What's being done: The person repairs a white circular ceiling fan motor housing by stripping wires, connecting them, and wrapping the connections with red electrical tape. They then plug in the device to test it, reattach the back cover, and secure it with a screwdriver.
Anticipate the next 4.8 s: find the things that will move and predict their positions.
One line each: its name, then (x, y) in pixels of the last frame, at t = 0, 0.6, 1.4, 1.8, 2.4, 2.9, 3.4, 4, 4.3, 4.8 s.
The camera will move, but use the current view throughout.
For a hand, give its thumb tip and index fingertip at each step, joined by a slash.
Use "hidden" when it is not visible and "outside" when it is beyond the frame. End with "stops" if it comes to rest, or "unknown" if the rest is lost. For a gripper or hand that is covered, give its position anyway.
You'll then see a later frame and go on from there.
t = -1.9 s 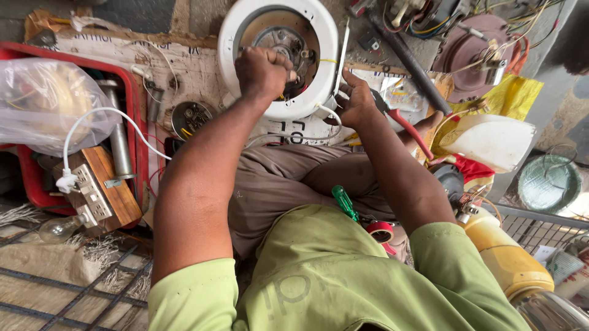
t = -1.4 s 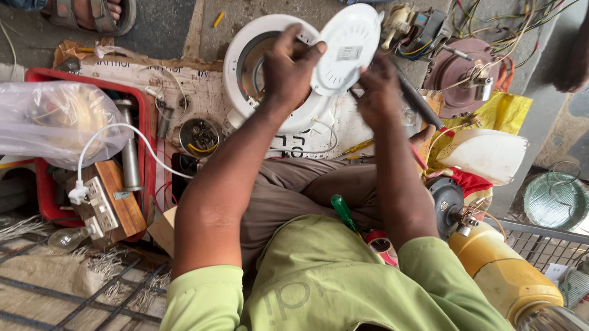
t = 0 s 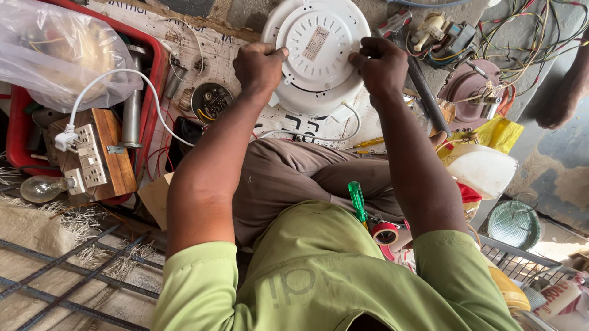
left hand: (284, 49)/(280, 52) (307, 87)/(304, 97) (302, 91)/(273, 62) (299, 86)/(282, 52) (300, 86)/(285, 49) (301, 88)/(286, 56) (303, 86)/(275, 23) (302, 84)/(271, 24) (301, 87)/(276, 27) (304, 88)/(275, 27)
right hand: (354, 56)/(364, 40) (343, 43)/(345, 22) (342, 60)/(347, 45) (344, 64)/(348, 52) (341, 69)/(350, 53) (340, 68)/(350, 51) (337, 71)/(346, 50) (350, 60)/(355, 44) (349, 58)/(358, 45) (346, 62)/(354, 39)

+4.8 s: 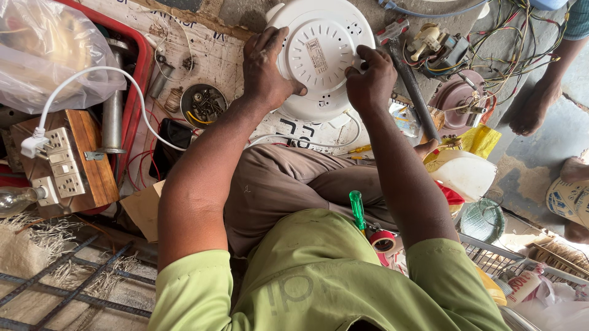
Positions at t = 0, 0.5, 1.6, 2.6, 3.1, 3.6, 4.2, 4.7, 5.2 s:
round white vented back cover: (320, 55) (308, 59) (306, 51) (317, 42) (331, 41) (333, 38) (331, 36) (328, 42) (328, 42)
green-handled screwdriver: (358, 214) (358, 214) (358, 214) (358, 214) (358, 214) (358, 214) (358, 214) (358, 214) (413, 203)
small white plastic foot: hidden hidden hidden (243, 97) (313, 85) (328, 85) stops
left hand: (305, 92)/(280, 27) (263, 72)/(249, 46) (231, 104)/(226, 110) (245, 104)/(249, 96) (309, 95)/(310, 80) (324, 91)/(328, 79) (326, 94)/(326, 83) (324, 93)/(328, 84) (329, 96)/(332, 85)
right hand: (350, 70)/(359, 47) (351, 69)/(349, 48) (346, 62)/(346, 36) (351, 57)/(350, 32) (351, 58)/(352, 34) (351, 58)/(352, 35) (348, 58)/(350, 35) (361, 185)/(354, 161) (445, 195)/(431, 179)

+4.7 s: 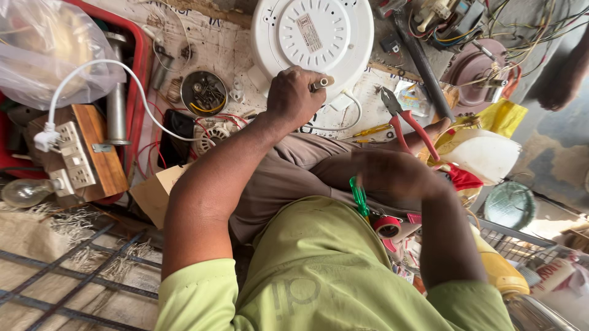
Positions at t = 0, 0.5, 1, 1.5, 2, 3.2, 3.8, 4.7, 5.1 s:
green-handled screwdriver: (361, 200) (419, 202) (500, 57) (438, 55) hidden (377, 78) (367, 75) (383, 59) (347, 72)
small white plastic foot: (323, 83) (320, 86) (318, 85) (314, 87) hidden (331, 103) (320, 104) (312, 104) (302, 107)
left hand: (322, 90)/(326, 81) (327, 92)/(330, 81) (327, 94)/(328, 82) (327, 96)/(328, 83) (359, 103)/(361, 90) (324, 104)/(325, 94) (322, 103)/(323, 94) (322, 102)/(322, 92) (320, 99)/(320, 86)
right hand: (365, 183)/(357, 158) (449, 195)/(434, 178) (556, 64)/(539, 50) (468, 63)/(491, 25) (371, 134)/(402, 74) (402, 59)/(426, 43) (400, 56)/(436, 40) (415, 39)/(425, 40) (364, 84)/(374, 46)

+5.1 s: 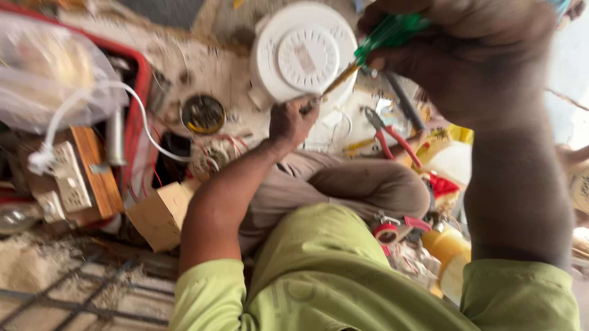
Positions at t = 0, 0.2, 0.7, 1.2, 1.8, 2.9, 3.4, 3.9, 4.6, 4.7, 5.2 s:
green-handled screwdriver: (361, 60) (354, 60) (377, 59) (514, 147) (407, 92) (379, 79) (373, 79) (374, 78) (373, 82) (377, 79) (500, 32)
small white plastic foot: (234, 114) (234, 114) (234, 114) (228, 105) (220, 90) (325, 58) (335, 59) (336, 56) (338, 63) stops
left hand: (318, 106)/(317, 94) (314, 105)/(311, 92) (220, 100)/(220, 94) (240, 116)/(231, 97) (230, 94)/(211, 79) (330, 66)/(329, 41) (335, 75)/(339, 42) (344, 69)/(333, 39) (338, 70)/(339, 43) (338, 72)/(339, 44) (340, 73)/(337, 48)
right hand: (383, 61)/(392, 27) (393, 49)/(394, 35) (411, 77)/(416, 53) (470, 101)/(474, 85) (373, 66)/(382, 51) (360, 81)/(361, 70) (344, 63)/(346, 57) (345, 57)/(350, 55) (344, 68)/(350, 62) (354, 63)/(353, 52) (469, 31)/(457, 8)

